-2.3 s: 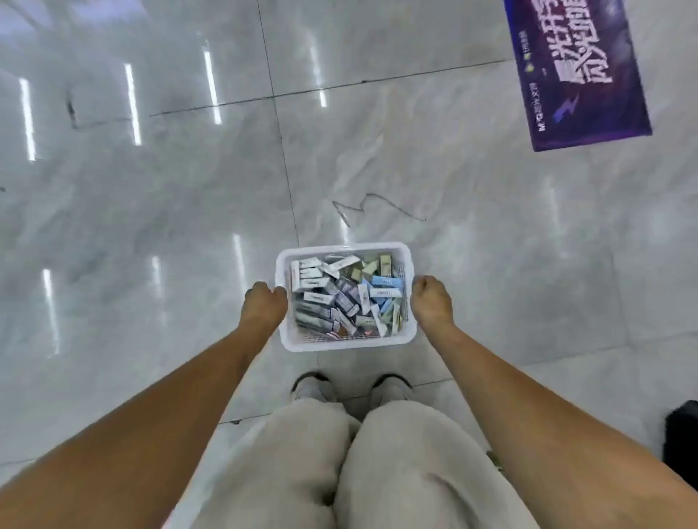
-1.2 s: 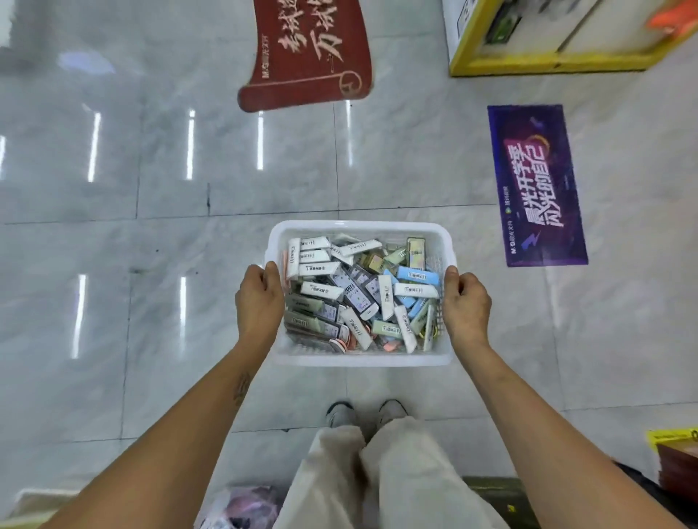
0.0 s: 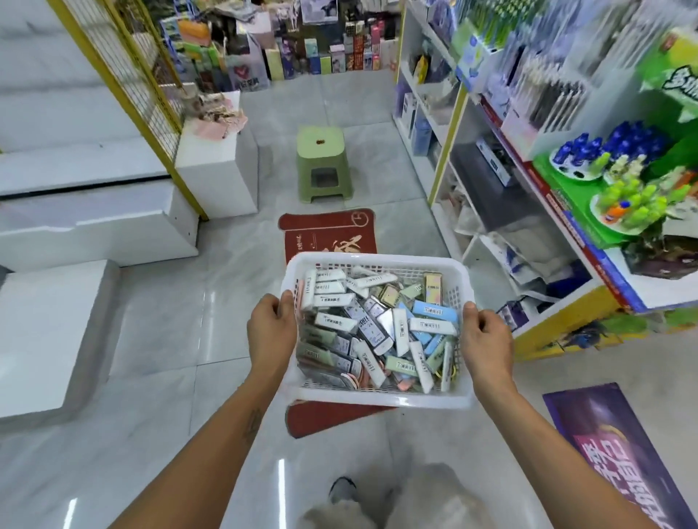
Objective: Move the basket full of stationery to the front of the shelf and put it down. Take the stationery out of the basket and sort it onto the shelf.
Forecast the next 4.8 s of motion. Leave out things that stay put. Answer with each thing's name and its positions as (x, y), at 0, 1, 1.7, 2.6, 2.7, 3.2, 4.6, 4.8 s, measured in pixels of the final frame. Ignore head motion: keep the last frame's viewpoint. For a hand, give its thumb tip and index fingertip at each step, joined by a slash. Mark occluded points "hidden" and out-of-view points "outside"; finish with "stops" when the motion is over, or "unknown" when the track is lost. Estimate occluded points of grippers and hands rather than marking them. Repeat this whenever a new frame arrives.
white plastic basket of stationery: (377, 329) (342, 65) (377, 38) (395, 108) (396, 115) (395, 127) (394, 157) (394, 157)
left hand: (283, 286)/(284, 312) (305, 39)/(302, 50) (361, 12)/(354, 21) (398, 92)/(391, 94) (399, 98)/(393, 103) (396, 107)/(393, 114) (391, 158)/(405, 159) (389, 164)/(406, 165)
right hand: (470, 296)/(464, 325) (393, 61)/(384, 73) (411, 50)/(401, 60) (411, 124)/(402, 127) (413, 130)/(405, 134) (412, 138)/(407, 145) (397, 169)/(406, 169) (395, 170)/(405, 172)

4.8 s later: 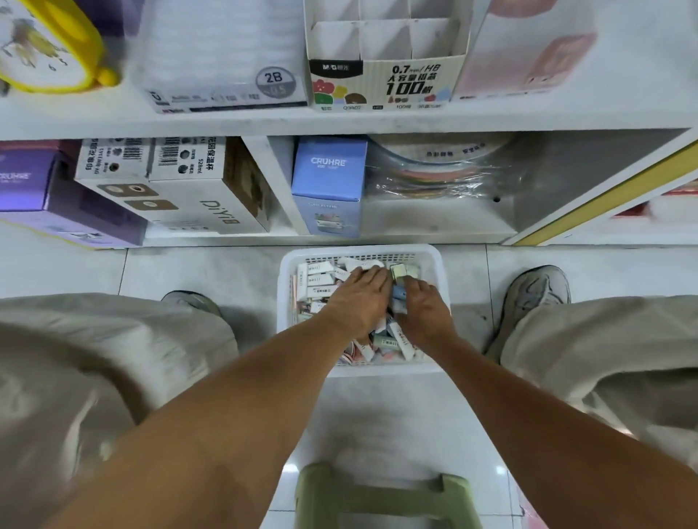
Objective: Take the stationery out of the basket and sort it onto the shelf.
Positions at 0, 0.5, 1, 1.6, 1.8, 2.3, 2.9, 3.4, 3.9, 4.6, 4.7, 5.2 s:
yellow pencil lead case: (399, 272) (399, 272) (403, 280) (408, 273) (411, 269) (436, 220) hidden outside outside stops
bunch of yellow and lavender lead cases: hidden hidden (371, 289) (377, 293) (378, 294) (356, 255) outside outside outside outside outside outside
lavender pencil lead case: hidden hidden hidden hidden (381, 302) (378, 253) (275, 78) outside outside outside outside outside
yellow pencil lead case: hidden hidden hidden hidden (385, 274) (373, 209) outside outside outside outside outside outside
left hand: (367, 326)/(388, 272) (375, 337)/(378, 282) (371, 309)/(379, 294) (355, 306)/(370, 276) (354, 300)/(363, 267) (349, 276)/(355, 249) (251, 15)/outside outside outside outside outside outside
right hand: (398, 312)/(407, 281) (398, 302)/(404, 288) (404, 301)/(407, 292) (408, 282)/(406, 273) (409, 272)/(407, 265) (435, 214)/(427, 186) unknown

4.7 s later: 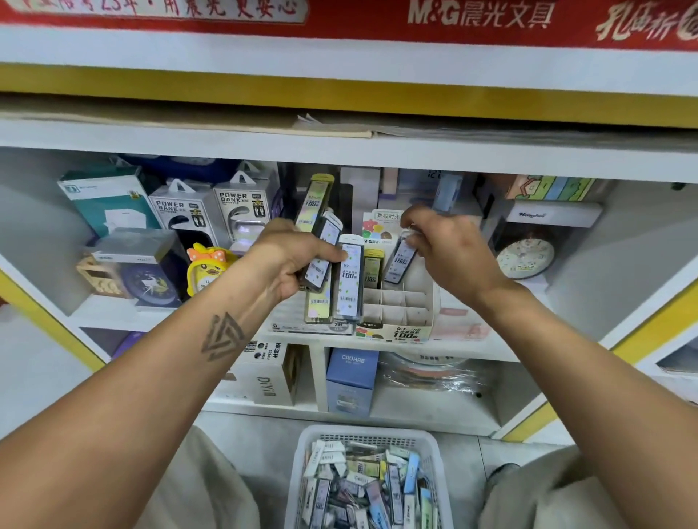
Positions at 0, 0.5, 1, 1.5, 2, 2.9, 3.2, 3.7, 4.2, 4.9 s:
bunch of yellow and lavender lead cases: (329, 256) (340, 255) (341, 255) (351, 255) (334, 253) (338, 256) (341, 255) (335, 250) (343, 255) (371, 297)
lavender pencil lead case: (400, 260) (394, 273) hidden hidden hidden hidden hidden hidden hidden hidden
lavender pencil lead case: (349, 278) (360, 279) (391, 277) (388, 269) (405, 250) (393, 271) hidden hidden hidden hidden
lavender pencil lead case: hidden hidden hidden (378, 255) (356, 263) (363, 267) (373, 270) (402, 261) (401, 265) (397, 273)
yellow pencil lead case: (314, 203) (326, 201) (333, 205) (343, 203) (319, 197) (323, 201) (334, 201) (324, 199) (336, 204) (388, 237)
lavender pencil lead case: (323, 251) (332, 251) (343, 253) (349, 257) (330, 249) (336, 254) (347, 255) (339, 250) (346, 257) (375, 292)
left hand: (351, 266)/(325, 238) (361, 267)/(342, 243) (369, 266)/(362, 250) (374, 267)/(371, 247) (360, 258)/(335, 239) (362, 263)/(342, 243) (368, 263)/(359, 243) (362, 256)/(350, 241) (368, 263)/(364, 250) (397, 304)/(393, 279)
right hand: (411, 235)/(408, 225) (413, 250)/(395, 246) (396, 242)/(391, 238) (399, 234)/(394, 229) (419, 220)/(422, 216) (406, 246)/(396, 247) (376, 233)/(374, 226) (403, 245)/(406, 239) (405, 249)/(406, 242) (389, 213)/(394, 219)

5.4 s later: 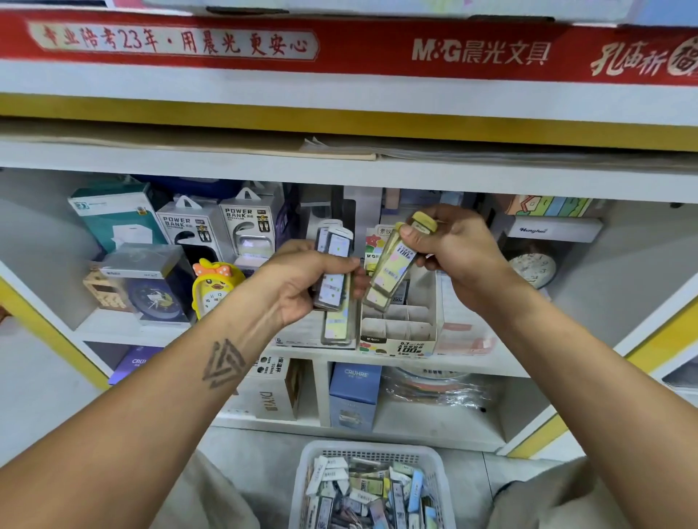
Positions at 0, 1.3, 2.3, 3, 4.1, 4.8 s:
bunch of yellow and lavender lead cases: (335, 278) (323, 279) (323, 279) (355, 286) (346, 287) (333, 288)
yellow pencil lead case: (398, 262) (377, 280) hidden hidden hidden hidden
yellow pencil lead case: hidden (345, 273) (377, 276) hidden (375, 285) (375, 285)
lavender pencil lead case: (324, 238) (308, 237) (312, 246) (390, 270) (397, 288) hidden
lavender pencil lead case: (334, 269) (319, 271) (329, 270) (352, 269) (346, 270) (403, 270)
left hand: (358, 271)/(355, 261) (346, 279)/(333, 256) (356, 266)/(344, 266) (369, 265)/(375, 267) (365, 268)/(364, 267) (341, 259)/(343, 258)
right hand: (401, 233)/(407, 230) (387, 267)/(386, 261) (383, 261)/(385, 253) (393, 245)/(392, 245) (408, 268)/(398, 267) (414, 251)/(413, 241)

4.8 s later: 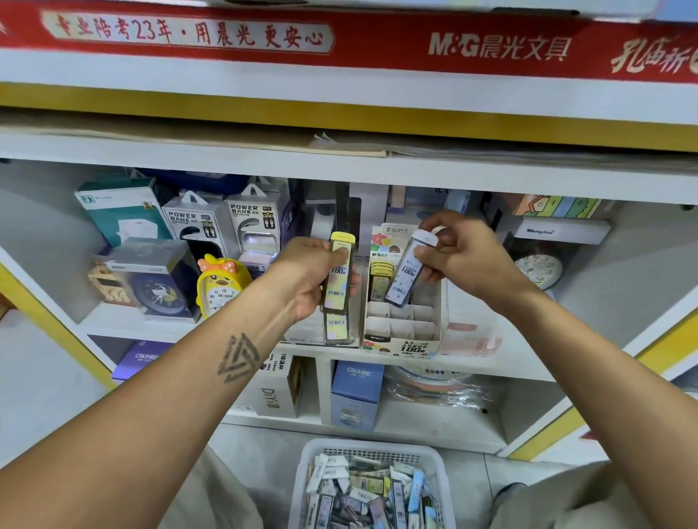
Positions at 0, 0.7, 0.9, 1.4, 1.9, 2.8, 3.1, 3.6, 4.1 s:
bunch of yellow and lavender lead cases: (338, 286) (358, 301) (361, 323) hidden hidden hidden hidden hidden hidden
lavender pencil lead case: (409, 268) (403, 298) stops
yellow pencil lead case: (338, 273) (360, 287) (369, 293) (387, 269) (381, 278) hidden hidden hidden hidden
yellow pencil lead case: (336, 325) (356, 341) (358, 346) (337, 292) (353, 294) (376, 300) (383, 282) (379, 290) (379, 288)
left hand: (347, 256)/(348, 255) (374, 274)/(376, 272) (385, 280)/(386, 278) (325, 266)/(327, 252) (344, 264)/(348, 258) (374, 272)/(364, 258) (357, 304)/(356, 287) (357, 338)/(360, 334) (341, 505)/(332, 501)
right hand: (420, 250)/(420, 240) (406, 267)/(399, 263) (383, 261)/(383, 257) (403, 251)/(400, 244) (388, 260)/(390, 256) (378, 263)/(372, 255) (394, 263)/(387, 252) (402, 307)/(383, 309) (396, 513)/(400, 500)

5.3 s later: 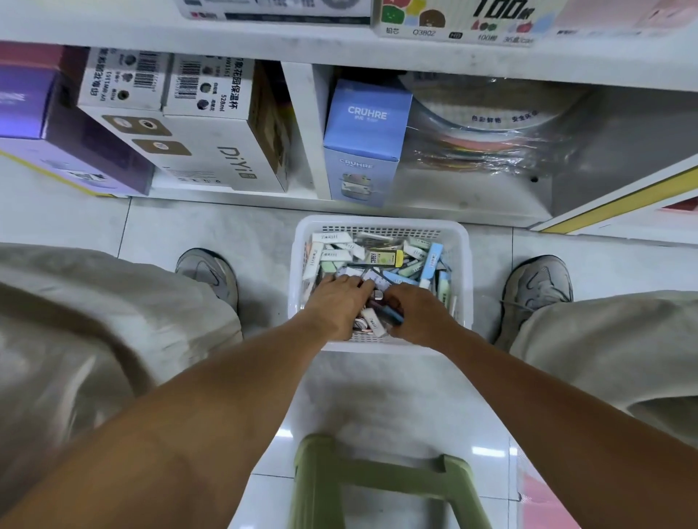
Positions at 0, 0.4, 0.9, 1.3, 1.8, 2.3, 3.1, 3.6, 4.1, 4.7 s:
bunch of pastel lead cases: hidden (356, 295) (335, 305) (335, 293) (329, 293) (338, 253) outside outside outside outside
pink pencil lead case: hidden (386, 294) (390, 291) (396, 268) (398, 258) (416, 207) outside outside outside outside
pink pencil lead case: hidden hidden (410, 271) (419, 262) (418, 253) (487, 245) hidden hidden outside outside
left hand: (345, 325)/(365, 288) (357, 321)/(364, 272) (356, 301)/(354, 270) (351, 289)/(346, 263) (343, 291)/(341, 260) (361, 250)/(382, 226) unknown
right hand: (387, 324)/(387, 303) (404, 304)/(406, 291) (412, 294)/(407, 267) (415, 273)/(418, 268) (417, 264)/(414, 254) (436, 218)/(441, 204) unknown

